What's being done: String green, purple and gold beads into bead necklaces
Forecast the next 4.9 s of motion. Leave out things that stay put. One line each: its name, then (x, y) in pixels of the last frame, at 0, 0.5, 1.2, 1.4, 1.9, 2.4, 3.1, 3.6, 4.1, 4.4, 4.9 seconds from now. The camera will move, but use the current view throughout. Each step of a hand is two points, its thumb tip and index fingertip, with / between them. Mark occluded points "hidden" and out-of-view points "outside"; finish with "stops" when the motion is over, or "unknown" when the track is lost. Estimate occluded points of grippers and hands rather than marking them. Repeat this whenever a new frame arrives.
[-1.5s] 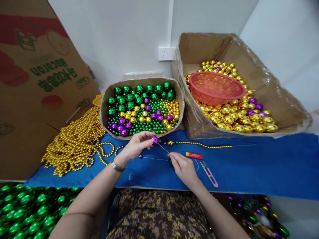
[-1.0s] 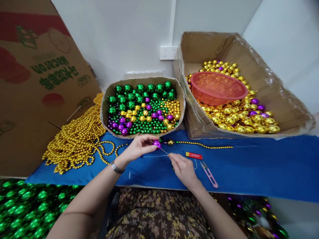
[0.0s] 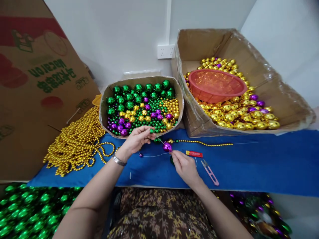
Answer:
long beading needle: (161, 140) (161, 140) (164, 138) (163, 137) (161, 139) (161, 143) (160, 145) (156, 140) (157, 138) (155, 138) (154, 136)
large purple bead: (167, 147) (168, 147) (170, 145) (171, 145) (168, 147) (168, 149) (166, 151) (171, 153) stops
small green bead: (152, 131) (155, 132) (165, 140) (166, 140) (162, 142) (162, 143) (161, 146) (167, 149) (167, 147) stops
large gold bead: hidden hidden hidden (150, 122) (149, 132) (155, 137) (152, 140) (160, 144) (161, 142) (159, 142) (158, 141)
left hand: (151, 130)/(154, 129) (153, 133)/(156, 129) (152, 121)/(153, 119) (151, 121)/(154, 119) (148, 128)/(155, 126) (155, 138)/(157, 131) (155, 142)/(154, 134) (150, 141)/(155, 136) (132, 125)/(135, 128) (135, 124)/(136, 128) (143, 126)/(144, 124)
right hand: (174, 154)/(170, 154) (175, 154)/(171, 154) (176, 153)/(173, 152) (176, 153)/(173, 152) (175, 154)/(171, 154) (176, 154)/(171, 151) (174, 156)/(169, 153) (176, 154)/(175, 148) stops

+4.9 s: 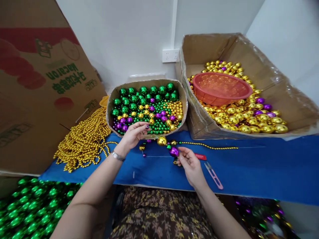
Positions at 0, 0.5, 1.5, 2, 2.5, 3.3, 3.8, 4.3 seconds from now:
long beading needle: (158, 137) (157, 138) (183, 152) (166, 142) (177, 133) (245, 144) (267, 146) (208, 147)
unfinished bead necklace: (157, 141) (157, 141) (170, 148) (168, 152) (172, 152) (155, 146) (150, 144) (153, 142)
large purple bead: (174, 152) (174, 151) (196, 158) (173, 155) (180, 158) hidden hidden hidden
small green bead: (169, 147) (168, 146) (192, 156) hidden hidden hidden hidden hidden
large gold bead: (162, 141) (161, 141) (186, 152) (168, 149) (176, 154) hidden hidden hidden
small purple bead: (148, 126) (152, 134) (181, 151) (166, 145) hidden hidden hidden hidden
left hand: (147, 126)/(148, 124) (151, 133)/(152, 130) (180, 150)/(180, 149) (164, 140)/(164, 141) (176, 135)/(176, 128) (169, 159)/(171, 157) (151, 152)/(158, 149) (163, 139)/(165, 137)
right hand: (180, 154)/(178, 149) (180, 154)/(179, 148) (200, 157)/(199, 152) (178, 155)/(176, 151) (182, 145)/(176, 145) (259, 140)/(248, 141) (282, 137)/(272, 137) (218, 150)/(209, 146)

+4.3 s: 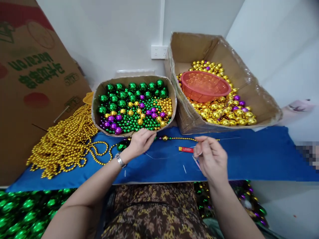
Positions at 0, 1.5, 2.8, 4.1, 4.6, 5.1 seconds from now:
long beading needle: (195, 140) (179, 141) (156, 138) (155, 140) (158, 135) (160, 136)
large green bead: hidden (148, 94) (139, 127) (163, 146) (166, 143) (168, 143)
left hand: (154, 136)/(156, 134) (149, 98)/(148, 92) (138, 125)/(141, 119) (146, 134)/(149, 127) (169, 117)/(171, 112) (153, 124)/(154, 124)
right hand: (204, 142)/(196, 139) (185, 144)/(180, 141) (167, 149)/(162, 144) (169, 152)/(165, 152) (172, 149)/(169, 151) (174, 150)/(171, 152)

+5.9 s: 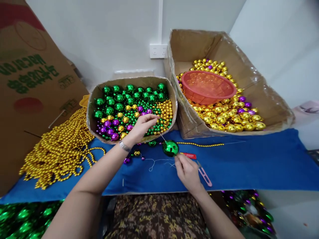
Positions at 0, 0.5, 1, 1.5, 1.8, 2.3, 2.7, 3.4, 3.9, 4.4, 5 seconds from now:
long beading needle: (163, 139) (155, 145) (154, 148) (159, 150) (167, 147) (189, 151) (213, 146) (159, 149) (158, 152) (154, 155) (152, 165)
unfinished bead necklace: (146, 147) (146, 147) (146, 147) (146, 152) (143, 153) (141, 151) stops
large green bead: (170, 148) (162, 151) (160, 153) (161, 164) (163, 167) hidden hidden (137, 162) stops
small gold bead: (159, 118) (146, 136) (148, 143) hidden hidden hidden hidden (150, 166) stops
large purple bead: hidden hidden hidden hidden hidden hidden hidden hidden (140, 140) (131, 145) (136, 153)
left hand: (157, 121)/(160, 119) (145, 133)/(147, 132) (149, 145)/(148, 141) (156, 151)/(158, 152) (162, 159)/(165, 148) (167, 171)/(169, 169) (152, 162)/(151, 157) (136, 125)/(137, 123) (138, 138)/(141, 132) (129, 143)/(132, 137) (131, 147)/(134, 150)
right hand: (176, 157)/(173, 159) (169, 161)/(165, 160) (167, 162)/(164, 161) (166, 161)/(163, 156) (166, 157)/(162, 155) (197, 150)/(190, 148) (225, 147)/(218, 144) (168, 160)/(163, 156) (168, 162)/(163, 158) (165, 168)/(160, 164) (165, 178)/(159, 173)

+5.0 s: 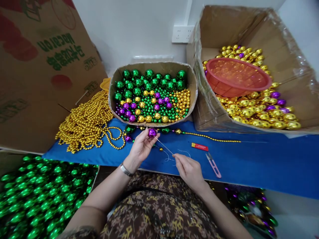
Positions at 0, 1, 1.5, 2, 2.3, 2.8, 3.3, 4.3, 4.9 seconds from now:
long beading needle: (165, 147) (169, 146) (174, 135) (179, 131) (178, 131) (175, 132) (179, 128) (174, 131) (174, 136)
large purple bead: (152, 133) (162, 138) (181, 144) (187, 142) (185, 140) (182, 141) (186, 140) (182, 141) (180, 142)
small green bead: hidden hidden hidden hidden (171, 116) (170, 123) (181, 131) (176, 134) (174, 136)
left hand: (148, 128)/(150, 130) (163, 137)/(160, 134) (172, 115)/(174, 114) (176, 113)/(178, 110) (171, 116)/(171, 114) (173, 126)/(172, 121) (168, 113)/(169, 110) (170, 124)/(170, 117) (172, 132)/(168, 121)
right hand: (177, 159)/(171, 155) (177, 155)/(172, 152) (186, 152)/(182, 150) (192, 150)/(187, 149) (190, 149)/(186, 148) (188, 149)/(183, 147) (191, 147)/(187, 145) (188, 149)/(184, 146) (186, 148)/(183, 147)

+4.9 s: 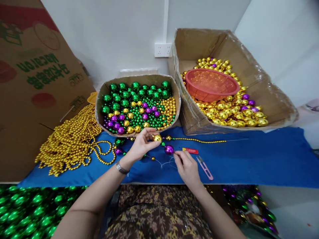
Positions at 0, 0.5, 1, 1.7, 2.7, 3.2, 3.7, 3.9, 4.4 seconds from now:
long beading needle: (163, 144) (158, 137) (160, 136) (156, 136) (151, 134) (151, 136) (160, 145) (163, 130) (163, 138)
large purple bead: (169, 150) (169, 153) (171, 151) (169, 152) (167, 150) (167, 150) (165, 156) (166, 151) (163, 149)
large gold bead: (157, 139) (161, 141) (163, 140) (159, 140) (156, 139) (156, 140) (162, 151) (170, 147) hidden
small purple bead: hidden hidden hidden hidden (141, 125) (145, 132) (159, 149) hidden hidden
left hand: (160, 141)/(156, 131) (155, 135)/(156, 129) (130, 120)/(129, 122) (131, 120)/(132, 119) (140, 122)/(142, 121) (144, 130)/(146, 129) (159, 144)/(158, 145) (159, 133)/(158, 134) (160, 97)/(158, 89)
right hand: (175, 155)/(173, 154) (172, 155)/(173, 150) (174, 154)/(175, 149) (172, 154)/(173, 149) (171, 153)/(172, 147) (173, 154)/(173, 147) (173, 156)/(169, 149) (169, 148)/(166, 138) (166, 148)/(161, 145)

